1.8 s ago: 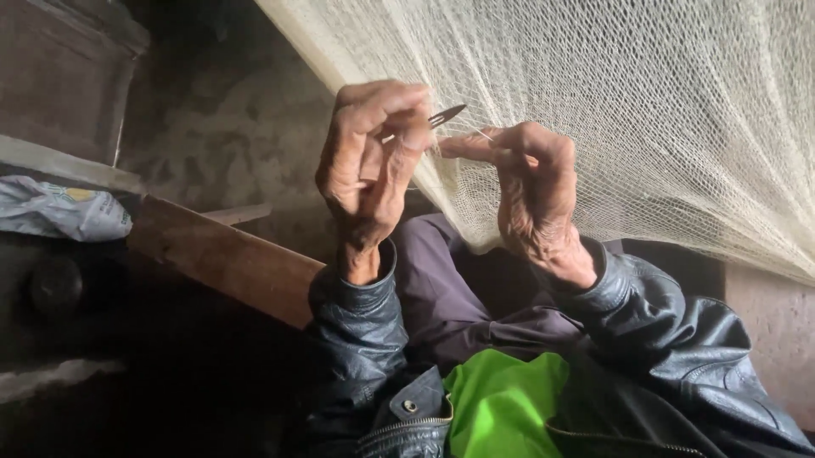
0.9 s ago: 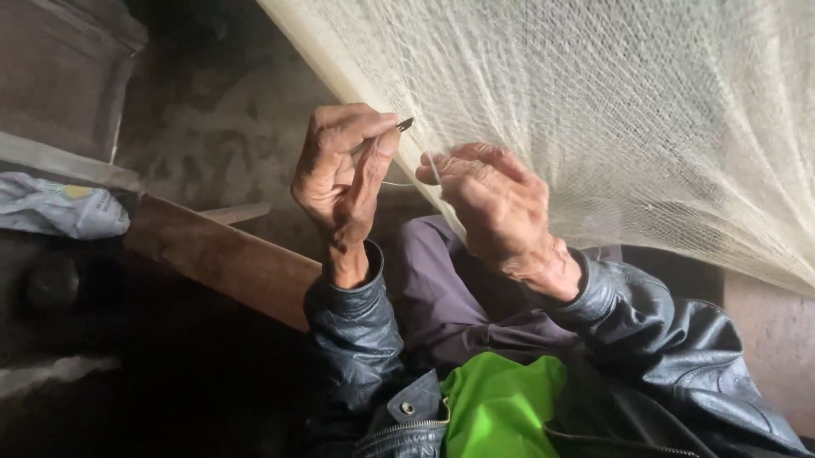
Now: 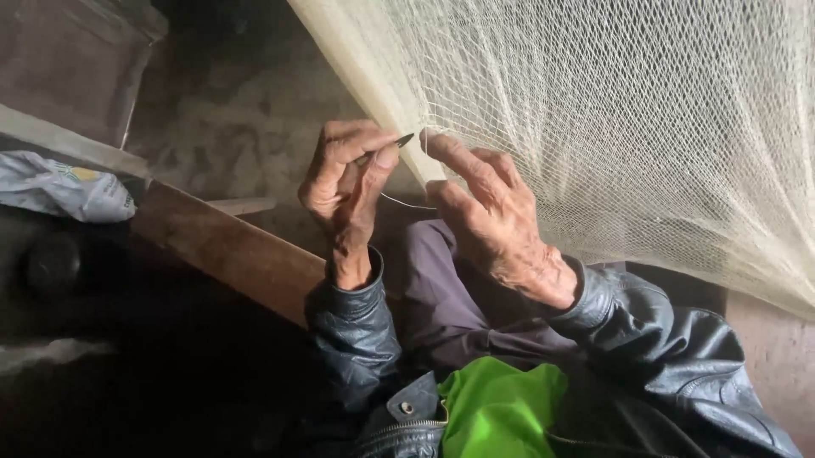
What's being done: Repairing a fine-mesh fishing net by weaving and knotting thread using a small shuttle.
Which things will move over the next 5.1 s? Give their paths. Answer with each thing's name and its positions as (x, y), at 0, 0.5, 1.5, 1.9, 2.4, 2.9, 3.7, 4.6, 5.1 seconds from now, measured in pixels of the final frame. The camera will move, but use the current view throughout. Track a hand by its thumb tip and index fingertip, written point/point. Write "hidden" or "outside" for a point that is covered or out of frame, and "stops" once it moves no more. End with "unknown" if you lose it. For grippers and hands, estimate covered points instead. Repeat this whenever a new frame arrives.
cream fine-mesh fishing net: (592, 117) (589, 115) (592, 121) (594, 120) (594, 118) (603, 118) (616, 118) (623, 113) (624, 115)
small netting shuttle wound with white thread: (369, 156) (365, 155) (389, 152) (393, 151) (392, 148) (403, 143) (404, 147) (428, 137) (433, 132)
left hand: (396, 151)/(393, 137) (385, 145)/(386, 133) (413, 151)/(410, 137) (413, 148)/(413, 133) (404, 143)/(405, 131) (421, 142)/(422, 128) (437, 141)/(433, 130) (449, 139)/(443, 131) (451, 119)/(455, 121)
right hand: (443, 196)/(433, 185) (427, 211)/(417, 193) (441, 206)/(437, 205) (441, 211)/(439, 208) (448, 212)/(438, 206) (459, 198)/(448, 192) (489, 204)/(483, 216) (535, 161)/(543, 138) (518, 254)/(535, 211)

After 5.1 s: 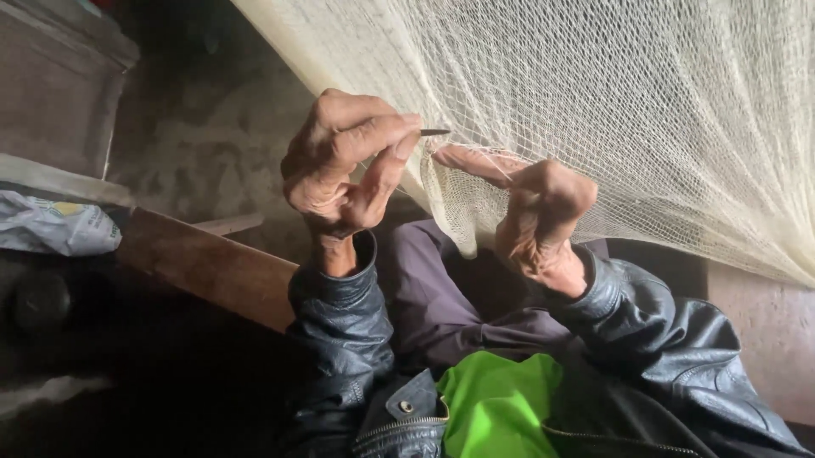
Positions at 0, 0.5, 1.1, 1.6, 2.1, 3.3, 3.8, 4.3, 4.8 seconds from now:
cream fine-mesh fishing net: (573, 104) (574, 103) (569, 103) (563, 106) (592, 111) (565, 110) stops
small netting shuttle wound with white thread: (388, 137) (388, 140) (384, 134) (380, 130) (385, 133) (304, 197) (286, 162) (348, 160) (307, 190)
left hand: (406, 123)/(406, 125) (400, 141)/(405, 130) (399, 123)/(400, 120) (408, 123)/(400, 115) (401, 123)/(407, 118) (236, 276)/(286, 210) (310, 126)/(319, 113) (395, 135)/(396, 136) (362, 157)/(362, 156)
right hand: (492, 248)/(500, 204) (539, 172)/(521, 180) (536, 157)/(520, 166) (526, 148)/(484, 145) (528, 122)/(520, 132) (474, 132)/(463, 126) (452, 113)/(469, 73) (430, 38)/outside (461, 44)/(465, 52)

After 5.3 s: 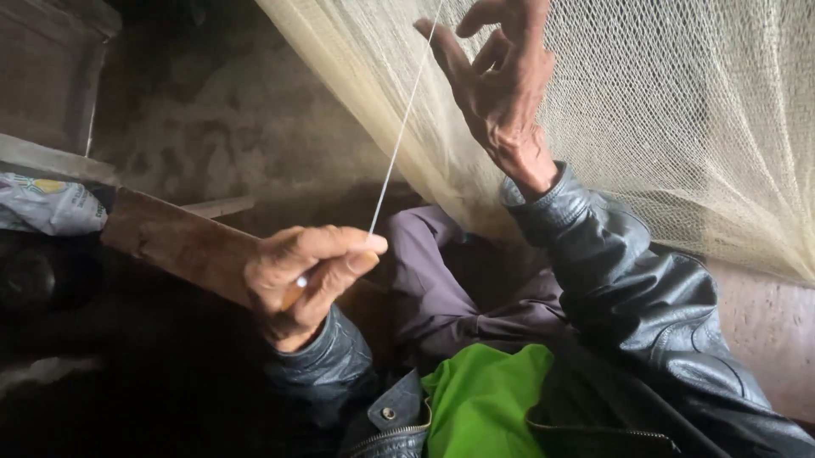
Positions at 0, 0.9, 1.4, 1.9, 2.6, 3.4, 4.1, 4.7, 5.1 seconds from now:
cream fine-mesh fishing net: (576, 102) (581, 110) (569, 92) (542, 92) (495, 112) (491, 113) (501, 112) (493, 113) (495, 116)
small netting shuttle wound with white thread: (301, 282) (369, 299) (337, 265) (315, 243) (270, 281) (268, 285) (273, 285) stops
left hand: (356, 260)/(361, 242) (412, 282)/(430, 275) (411, 124)/(403, 95) (373, 235)/(351, 210) (290, 243)/(289, 240) (291, 249)/(289, 248) (301, 250)/(308, 250) stops
right hand: (425, 21)/outside (458, 102)/(445, 46) (422, 162)/(433, 164) (410, 158)/(424, 159) (443, 204)/(450, 201) (434, 258)/(436, 256) (403, 173)/(405, 161) (371, 141)/(376, 116) (383, 135)/(382, 127)

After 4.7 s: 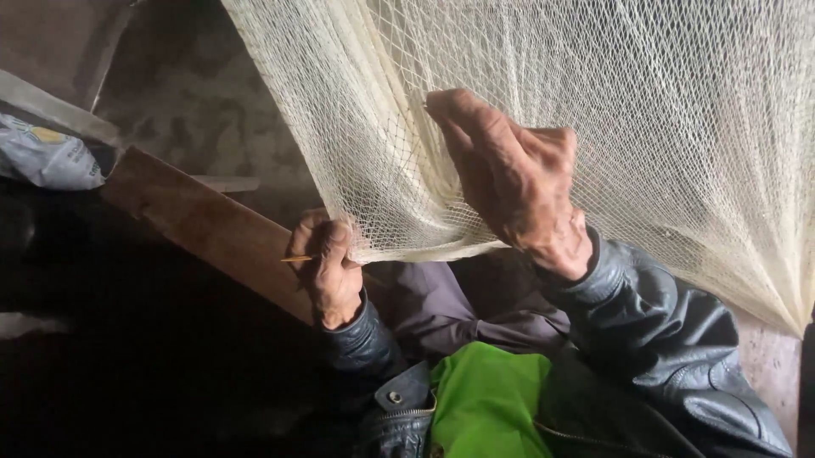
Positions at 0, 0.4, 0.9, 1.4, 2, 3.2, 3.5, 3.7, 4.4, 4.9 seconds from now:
cream fine-mesh fishing net: (550, 117) (551, 120) (540, 121) (533, 125) (534, 125) (574, 130) (593, 129) (607, 127) (634, 116) (636, 115)
small netting shuttle wound with white thread: (306, 258) (307, 257) (305, 259) (303, 258) (305, 258) (309, 263) (306, 258) (316, 245) (422, 155) (391, 155)
left hand: (339, 230)/(341, 225) (339, 227)/(343, 225) (334, 230)/(339, 232) (334, 226)/(333, 228) (336, 227)/(337, 230) (340, 237)/(346, 244) (339, 232)/(346, 235) (349, 217)/(354, 221) (474, 129)/(483, 122) (457, 141)/(452, 141)
right hand: (436, 124)/(466, 95) (448, 120)/(459, 109) (485, 152)/(476, 148) (481, 194)/(477, 201) (476, 208)/(472, 207) (455, 97)/(475, 83) (509, 101)/(511, 101) (526, 121)/(528, 114) (519, 136)/(529, 127) (512, 135)/(517, 131)

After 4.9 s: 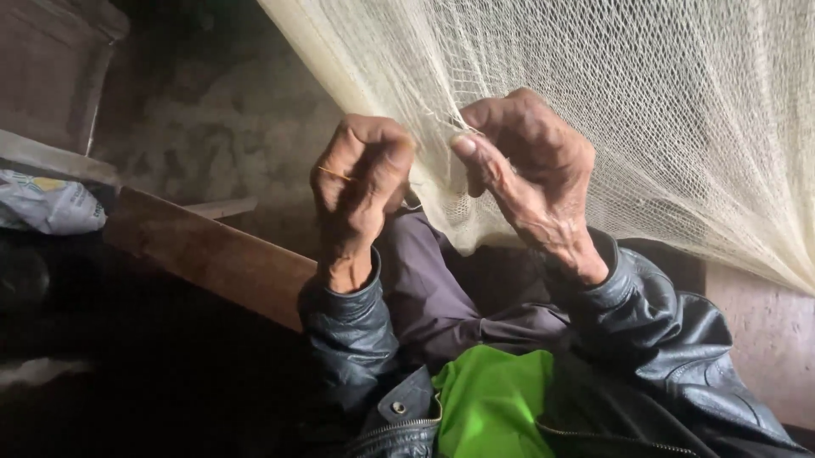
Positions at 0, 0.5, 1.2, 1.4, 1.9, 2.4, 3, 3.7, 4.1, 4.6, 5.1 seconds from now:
cream fine-mesh fishing net: (579, 104) (579, 106) (587, 99) (588, 100) (592, 93) (597, 98) (634, 105) (627, 112) (604, 112) (595, 104) (538, 70)
small netting shuttle wound with white thread: (341, 176) (356, 232) (382, 224) (412, 212) (420, 202) (426, 208) (427, 189) (429, 172) (446, 162) (449, 158) (315, 213)
left hand: (405, 153)/(403, 152) (389, 189)/(383, 166) (430, 199)/(429, 168) (431, 224)/(467, 161) (459, 190)/(475, 162) (461, 198)/(472, 148) (421, 172)/(440, 165) (433, 95)/(436, 84) (452, 97)/(456, 95) (453, 87)/(459, 83) (284, 180)/(294, 179)
right hand: (459, 140)/(463, 135) (478, 137)/(477, 153) (475, 134)/(494, 124) (514, 133)/(491, 125) (483, 115)/(501, 111) (472, 121)/(494, 139) (518, 109)/(517, 113) (500, 131)/(500, 131) (485, 141)/(487, 139) (486, 146)/(492, 137) (497, 127)/(498, 116)

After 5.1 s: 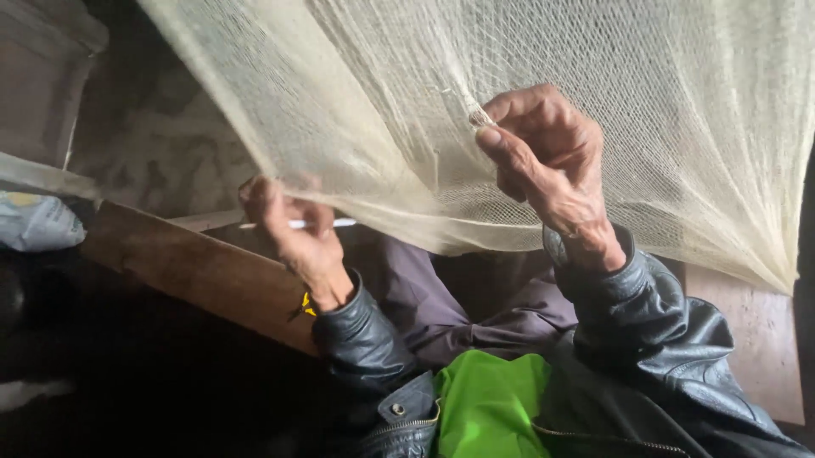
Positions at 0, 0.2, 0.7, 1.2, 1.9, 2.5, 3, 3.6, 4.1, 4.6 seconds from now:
cream fine-mesh fishing net: (522, 83) (469, 116) (447, 123) (447, 128) (446, 130) (453, 133) (458, 134) (464, 140) (520, 136) (521, 136)
small netting shuttle wound with white thread: (306, 224) (269, 247) (232, 268) (226, 275) (223, 287) (224, 289) (232, 279) (246, 267) (264, 276) (227, 332)
left hand: (273, 192)/(284, 191) (251, 213)/(256, 218) (226, 230)/(237, 228) (227, 227)/(226, 233) (224, 234)/(216, 234) (230, 244)/(223, 252) (245, 241)/(237, 233) (254, 234)/(252, 238) (183, 288)/(218, 240) (153, 356)/(181, 320)
right hand: (485, 138)/(486, 127) (485, 129)/(484, 127) (460, 138)/(460, 138) (441, 180)/(437, 180) (384, 260)/(384, 222) (371, 270)/(364, 263) (406, 235)/(367, 234) (408, 251)/(382, 240) (415, 258)/(389, 240) (398, 280)/(386, 270)

